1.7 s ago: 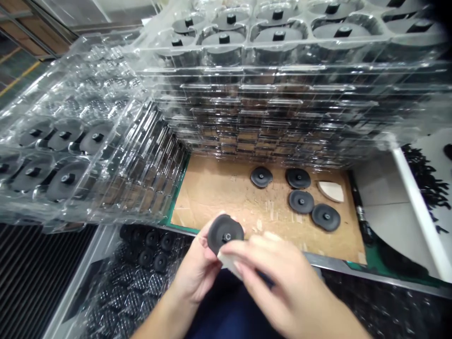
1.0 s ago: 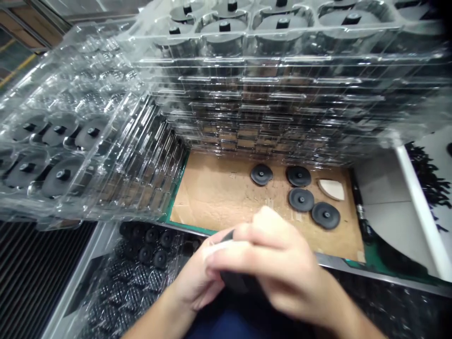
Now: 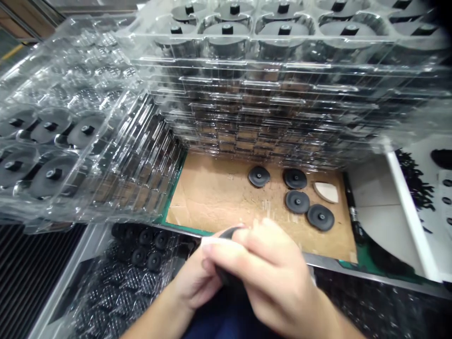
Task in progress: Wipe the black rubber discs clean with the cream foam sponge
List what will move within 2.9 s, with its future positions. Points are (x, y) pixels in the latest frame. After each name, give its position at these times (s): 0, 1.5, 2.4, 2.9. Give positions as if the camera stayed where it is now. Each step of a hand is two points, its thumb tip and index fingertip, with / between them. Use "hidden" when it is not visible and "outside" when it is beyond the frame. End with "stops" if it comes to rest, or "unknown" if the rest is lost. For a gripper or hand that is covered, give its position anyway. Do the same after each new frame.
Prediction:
black rubber disc: hidden (207, 246) (217, 241) (215, 258)
cream foam sponge: (209, 242) (229, 241) (231, 212) (231, 212)
right hand: (255, 250)/(226, 245) (235, 248)/(216, 239) (242, 244)/(235, 228) (237, 262)/(226, 250)

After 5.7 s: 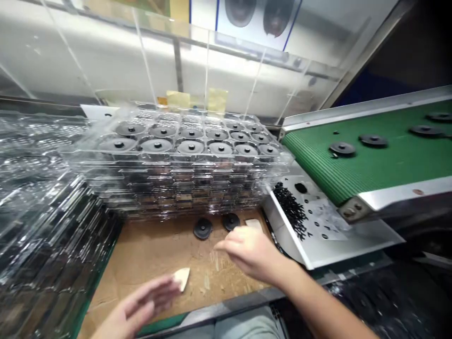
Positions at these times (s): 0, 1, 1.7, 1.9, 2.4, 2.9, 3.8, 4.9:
black rubber disc: (343, 149) (261, 230) (134, 308) (115, 306) (119, 308) (138, 315) (156, 302) (155, 322)
cream foam sponge: (182, 278) (182, 278) (182, 278) (181, 287) (154, 282) (175, 297) (190, 293) (193, 306)
left hand: (152, 298)/(167, 278) (151, 285)/(165, 263) (120, 327)/(144, 290) (97, 330)/(120, 291) outside/(124, 288) outside/(142, 288) (157, 336)/(144, 286) outside/(160, 288)
right hand: (228, 249)/(215, 250) (263, 268)/(250, 228) (172, 307)/(180, 271) (175, 297)/(176, 285) (158, 304)/(138, 299) (176, 307)/(155, 306) (191, 315)/(174, 308) (195, 301)/(175, 303)

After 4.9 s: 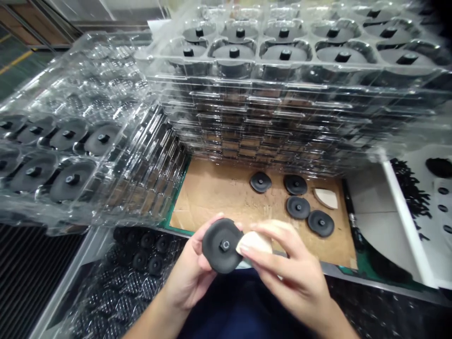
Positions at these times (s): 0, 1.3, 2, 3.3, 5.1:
black rubber disc: (223, 246) (225, 222) (224, 223) (223, 221) hidden
cream foam sponge: (254, 245) (252, 219) (265, 239) (251, 233) (202, 264)
left hand: (213, 260)/(222, 216) (220, 237)/(215, 205) (218, 228)/(217, 205) (220, 226)/(216, 205) unknown
right hand: (257, 242)/(238, 237) (254, 229)/(246, 220) (263, 235)/(256, 226) (253, 227)/(247, 225) (223, 252)/(208, 254)

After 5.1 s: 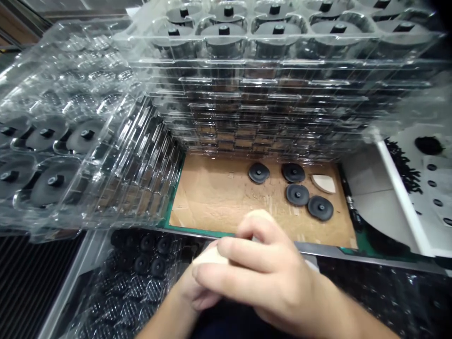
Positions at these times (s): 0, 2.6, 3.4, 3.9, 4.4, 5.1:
black rubber disc: hidden (217, 233) (223, 235) (231, 239) (233, 244) (217, 238)
cream foam sponge: (210, 258) (215, 214) (229, 251) (239, 222) (245, 204) (221, 258)
right hand: (230, 244)/(214, 248) (232, 223)/(211, 217) (225, 252)/(207, 248) (260, 234)/(237, 226) (251, 207)/(235, 202) (218, 249)/(202, 243)

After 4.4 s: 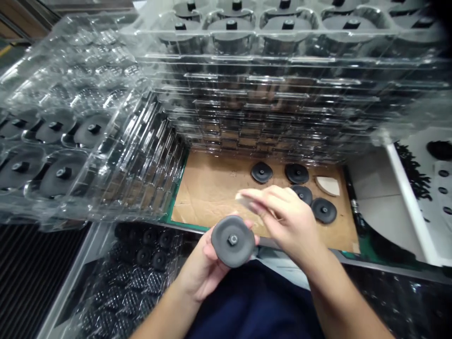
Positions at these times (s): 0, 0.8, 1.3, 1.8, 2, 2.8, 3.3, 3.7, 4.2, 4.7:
black rubber disc: (233, 241) (217, 234) (228, 279) outside outside outside (219, 274) (218, 219) (217, 198) (232, 209)
cream foam sponge: (246, 202) (220, 254) (229, 255) outside outside (290, 315) (236, 258) (186, 207) (211, 211) (233, 215)
left hand: (217, 250)/(242, 218) (219, 242)/(226, 213) (231, 290)/(230, 244) outside unknown
right hand: (253, 206)/(237, 199) (218, 245)/(202, 239) (251, 287)/(223, 272) unknown

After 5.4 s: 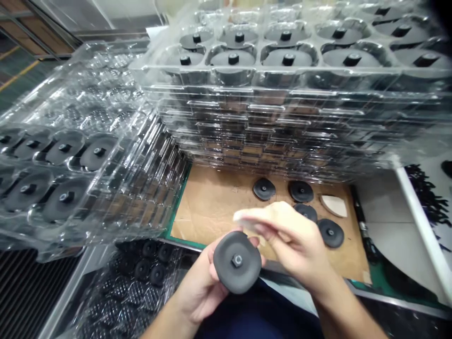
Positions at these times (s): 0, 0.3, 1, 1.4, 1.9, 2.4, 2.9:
black rubber disc: (237, 262) (234, 259) (244, 283) (239, 253) (246, 255) (247, 261) (237, 253)
cream foam sponge: (246, 222) (240, 231) (218, 265) (254, 255) (317, 263) (233, 278) hidden
left hand: (240, 269)/(244, 234) (220, 271)/(243, 230) (237, 272)/(258, 252) (226, 283)/(234, 229) (247, 285)/(239, 223) (234, 285)/(243, 226) (210, 260)/(233, 223)
right hand: (263, 224)/(241, 221) (262, 249)/(252, 243) (259, 284)/(226, 280) (260, 278)/(242, 255) (310, 264)/(301, 246) (258, 299)/(234, 279) (249, 228)/(241, 221)

